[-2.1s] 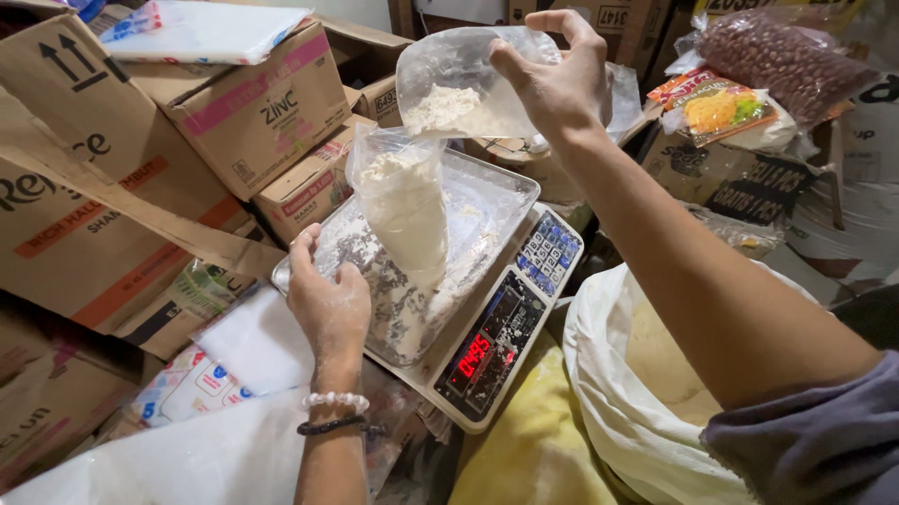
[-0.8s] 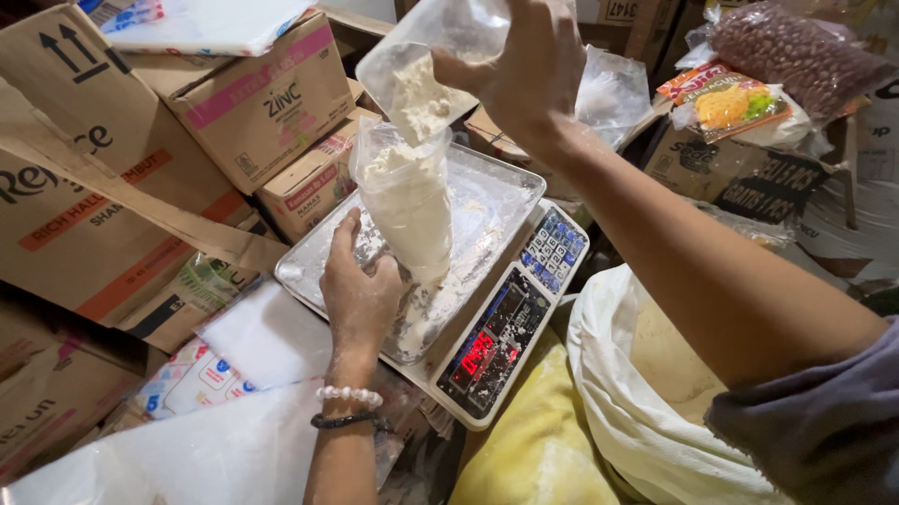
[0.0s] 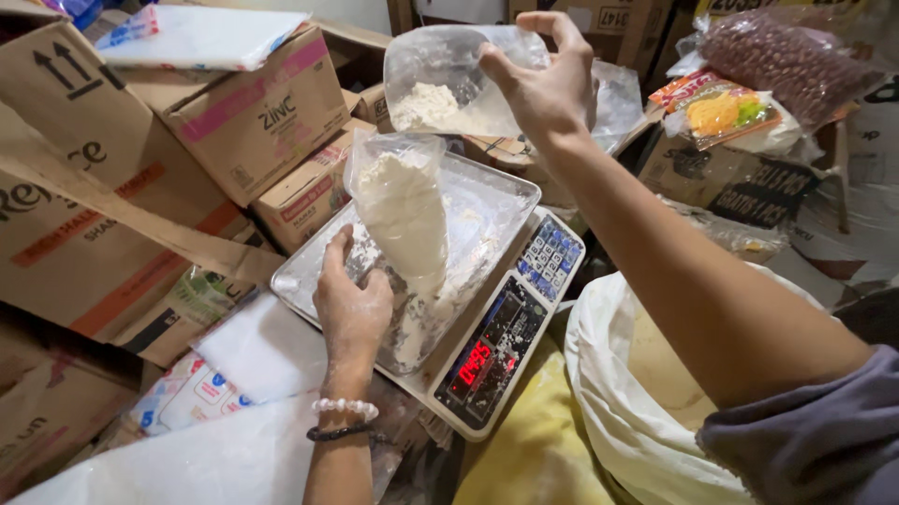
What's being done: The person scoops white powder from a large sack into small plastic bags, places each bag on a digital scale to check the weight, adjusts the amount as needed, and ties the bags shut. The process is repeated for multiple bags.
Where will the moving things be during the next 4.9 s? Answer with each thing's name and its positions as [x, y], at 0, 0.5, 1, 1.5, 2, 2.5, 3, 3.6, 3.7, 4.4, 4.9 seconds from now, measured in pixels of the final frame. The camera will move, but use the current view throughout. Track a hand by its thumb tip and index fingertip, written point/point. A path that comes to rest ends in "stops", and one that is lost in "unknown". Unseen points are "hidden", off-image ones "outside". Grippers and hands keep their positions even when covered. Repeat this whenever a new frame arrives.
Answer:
clear plastic scoop: [461, 81] [481, 85] [500, 90] [540, 148] [586, 199] [651, 246] [707, 291] [705, 332] [707, 338] [707, 364] [707, 364]
left hand: [373, 271]/[345, 227] [363, 271]/[338, 234] [376, 274]/[363, 245] [463, 275]/[453, 241] [532, 292]/[513, 231] [615, 317]/[604, 255] [685, 346]/[669, 285] [718, 376]/[705, 315] [719, 378]/[708, 317] [682, 328]/[666, 275] [587, 291]/[575, 244]
right hand: [480, 58]/[524, 17] [507, 58]/[551, 30] [534, 63]/[574, 42] [594, 125]/[622, 106] [652, 182]/[673, 164] [734, 239]/[759, 225] [800, 297]/[831, 283] [807, 336]/[838, 323] [808, 331]/[836, 319] [729, 292]/[723, 276] [626, 251]/[614, 238]

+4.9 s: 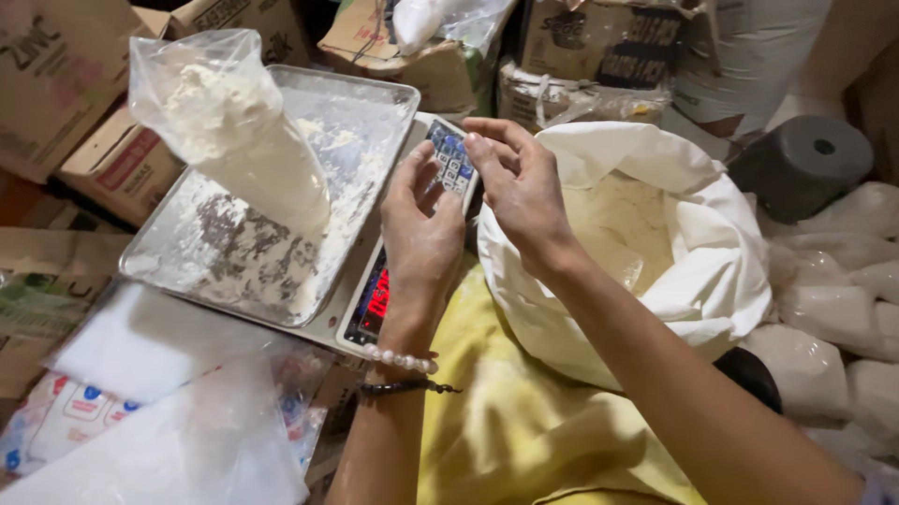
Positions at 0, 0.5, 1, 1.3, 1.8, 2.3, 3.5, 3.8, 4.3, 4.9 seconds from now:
small clear plastic bag of white powder: [239, 136] [239, 136] [239, 136] [217, 157] [219, 158] [214, 145] [215, 157] [237, 173] [258, 176] [297, 202]
left hand: [448, 194]/[428, 145] [296, 190]/[264, 143] [172, 207]/[152, 176] [135, 176]/[174, 170] [121, 131]/[133, 136] [22, 42]/[13, 64] outside outside/[79, 7] [196, 155]/[92, 59] [281, 125]/[206, 99]
right hand: [471, 138]/[462, 126] [311, 117]/[313, 106] [257, 120]/[261, 131] [242, 99]/[258, 132] [217, 81]/[242, 103] outside [211, 136]/[244, 52] [173, 182]/[222, 128] [190, 78]/[215, 118] [174, 89]/[195, 101]

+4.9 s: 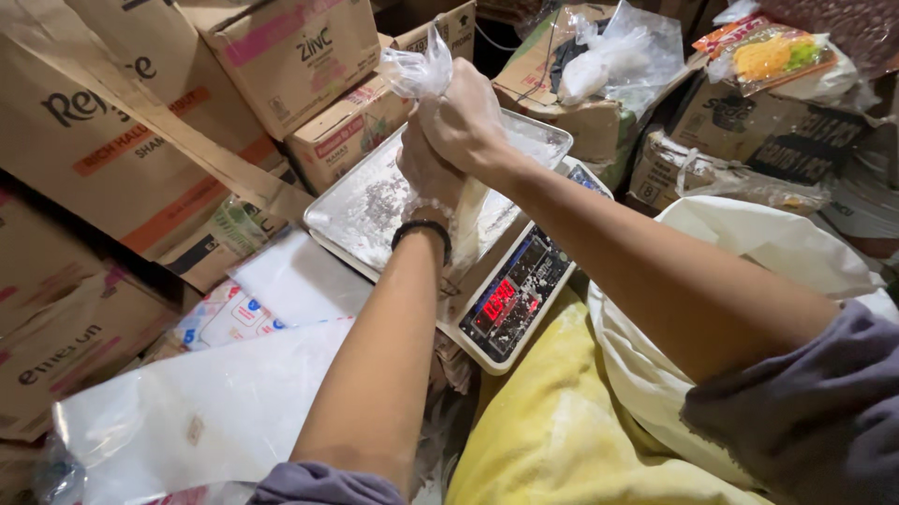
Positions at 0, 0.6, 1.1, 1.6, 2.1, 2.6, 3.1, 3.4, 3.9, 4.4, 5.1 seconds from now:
small clear plastic bag of white powder: [466, 196] [460, 218] [470, 204] [468, 226] [467, 218] [447, 191] [450, 186] [452, 182] [458, 183] [463, 163] [452, 160]
left hand: [478, 131]/[431, 98] [462, 123]/[426, 101] [463, 108]/[440, 98] [465, 104]/[453, 102] [462, 90]/[473, 131] [474, 111]/[451, 147] [457, 109]/[440, 140] [444, 99]/[426, 44] [442, 111]/[464, 92] [429, 95]/[429, 88] [455, 88]/[442, 98]
right hand: [429, 85]/[435, 97] [426, 118]/[423, 133] [431, 91]/[432, 67] [479, 162]/[432, 101] [476, 135]/[512, 145] [486, 97]/[499, 102] [456, 83]/[459, 77] [457, 84]/[458, 80] [466, 75]/[458, 74] [456, 69]/[459, 72] [459, 73]/[446, 99]

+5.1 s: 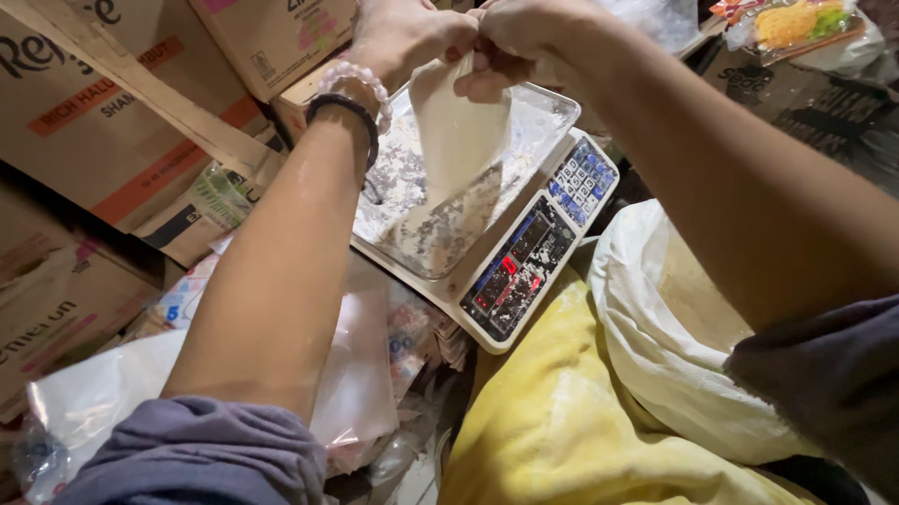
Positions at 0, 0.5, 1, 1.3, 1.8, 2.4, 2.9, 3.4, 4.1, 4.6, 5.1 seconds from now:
small clear plastic bag of white powder: [459, 123] [463, 145] [462, 123] [484, 97] [473, 158] [473, 163] [469, 164] [470, 163] [464, 167] stops
left hand: [465, 40]/[450, 52] [444, 62]/[437, 74] [444, 65]/[439, 85] [454, 88]/[446, 92] [449, 82]/[440, 74] [444, 110]/[443, 97] [443, 95]/[448, 86] [444, 82]/[448, 79] [444, 81]/[449, 81] [440, 74]/[450, 78] [438, 74]/[449, 78]
right hand: [468, 25]/[453, 54] [459, 45]/[451, 76] [450, 95]/[439, 105] [449, 120]/[439, 103] [463, 47]/[472, 61] [447, 108]/[460, 59] [447, 87]/[459, 49] [454, 81]/[464, 78] [465, 74]/[469, 74] [455, 74]/[468, 68] [459, 81]/[452, 73]

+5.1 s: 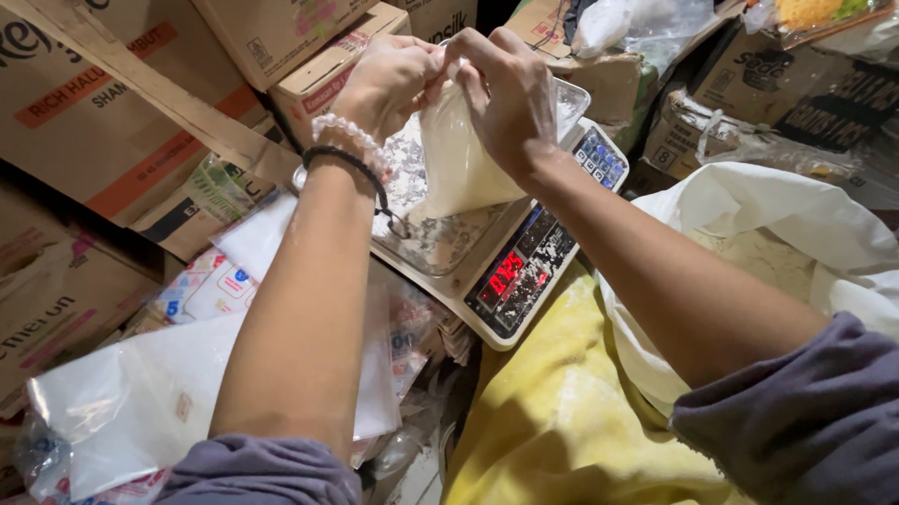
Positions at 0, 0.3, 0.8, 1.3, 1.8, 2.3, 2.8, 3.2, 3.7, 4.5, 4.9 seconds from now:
small clear plastic bag of white powder: [465, 157] [464, 152] [479, 157] [491, 149] [491, 151] [492, 152] [488, 143] [472, 134] [468, 132] [489, 139] [534, 163]
left hand: [438, 58]/[449, 63] [446, 38]/[441, 46] [468, 35]/[463, 42] [469, 65]/[477, 53] [477, 59]/[483, 68] [480, 56]/[483, 66] [463, 71]/[473, 62] [421, 103]/[429, 111] [415, 110]/[428, 117] [443, 93]/[443, 122] [502, 104]/[484, 134]
right hand: [460, 65]/[453, 56] [457, 73]/[476, 77] [474, 51]/[486, 54] [485, 42]/[490, 46] [490, 35]/[487, 35] [476, 13]/[482, 32] [525, 59]/[504, 94] [505, 97]/[491, 108] [456, 174]/[487, 100] [486, 109]/[495, 92] [543, 122]/[539, 118]

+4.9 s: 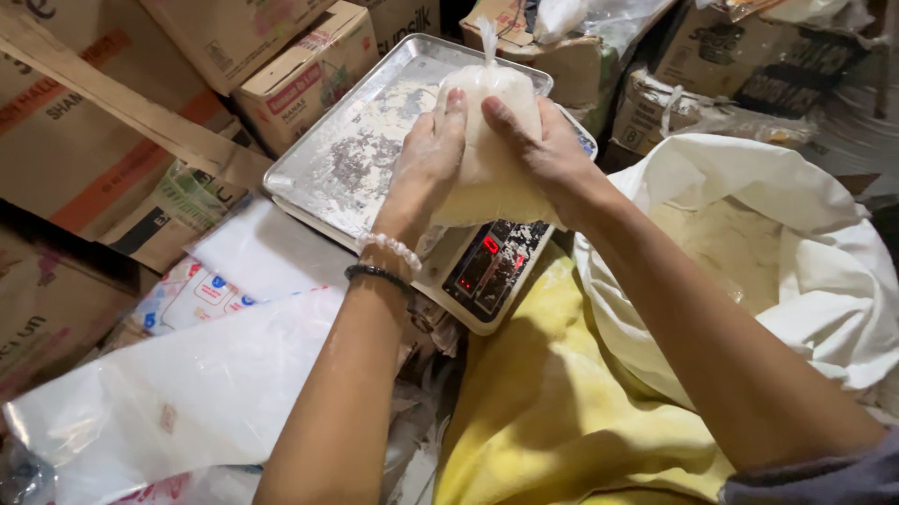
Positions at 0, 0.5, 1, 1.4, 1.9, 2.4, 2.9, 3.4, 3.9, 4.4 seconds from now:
small clear plastic bag of white powder: [493, 146] [559, 159] [649, 185] [704, 207] [775, 237] [851, 276] outside outside outside outside
left hand: [457, 90]/[445, 122] [531, 105]/[508, 134] [636, 126]/[602, 148] [701, 149]/[657, 168] [798, 183]/[728, 187] [897, 229]/[808, 226] outside/[887, 262] outside outside outside
right hand: [495, 102]/[495, 101] [584, 112]/[571, 117] [698, 138]/[666, 138] [768, 159]/[730, 165] [867, 189]/[792, 215] outside outside outside outside outside

